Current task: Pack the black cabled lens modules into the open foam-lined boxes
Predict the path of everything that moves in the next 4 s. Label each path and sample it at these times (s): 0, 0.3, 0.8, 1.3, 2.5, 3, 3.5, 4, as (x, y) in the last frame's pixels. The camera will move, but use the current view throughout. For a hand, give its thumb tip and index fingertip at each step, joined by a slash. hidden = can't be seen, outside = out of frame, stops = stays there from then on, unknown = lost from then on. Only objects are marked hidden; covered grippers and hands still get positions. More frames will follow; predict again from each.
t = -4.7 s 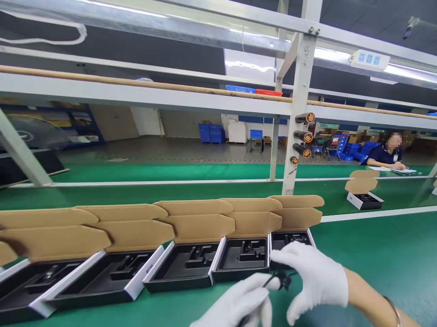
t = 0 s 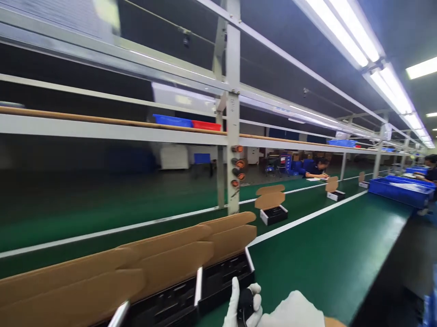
black cabled lens module: hidden (210, 311) (209, 311) (219, 322) (248, 306) (253, 242) (199, 301) (228, 251)
round orange and black sticker: hidden (233, 184) (229, 186) (215, 321) hidden hidden hidden hidden

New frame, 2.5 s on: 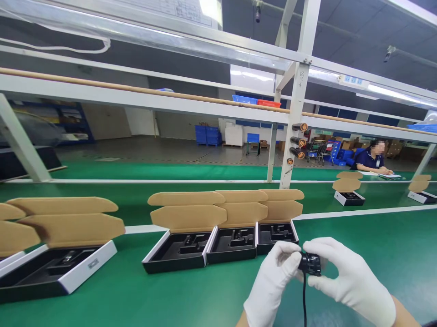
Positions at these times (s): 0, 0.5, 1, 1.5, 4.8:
black cabled lens module: (309, 264) (302, 216) (261, 243) (283, 216) hidden
right hand: (311, 273)/(303, 250) (305, 222)/(301, 214) (276, 232)/(275, 225) (284, 217)/(281, 209) unknown

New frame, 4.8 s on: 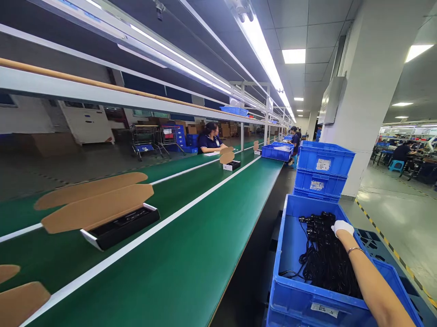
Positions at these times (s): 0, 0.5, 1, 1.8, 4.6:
right hand: (332, 228)/(337, 228) (331, 229)/(335, 231) (284, 214)/(287, 217) outside outside

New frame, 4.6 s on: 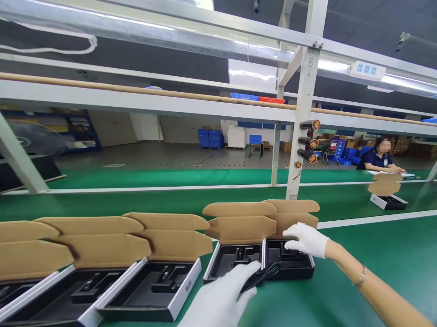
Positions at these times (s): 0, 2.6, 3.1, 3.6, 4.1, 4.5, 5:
black cabled lens module: hidden hidden hidden outside (299, 281) (275, 265) (298, 289)
round orange and black sticker: (298, 164) (298, 164) (298, 164) (298, 164) (298, 164) (298, 165) (302, 291)
right hand: (286, 250)/(285, 241) outside unknown

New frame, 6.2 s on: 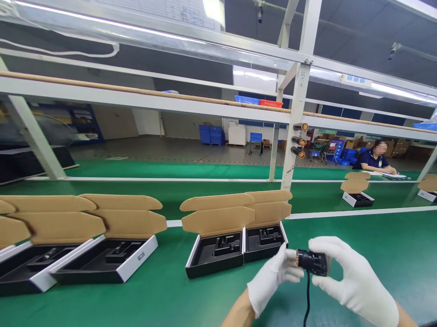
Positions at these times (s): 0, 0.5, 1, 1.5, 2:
black cabled lens module: (313, 263) (279, 224) (249, 250) (269, 225) (274, 232)
right hand: (317, 272)/(310, 249) (283, 227)/(278, 221) (258, 247)/(255, 225) (275, 224)/(270, 210) (278, 230)/(277, 231)

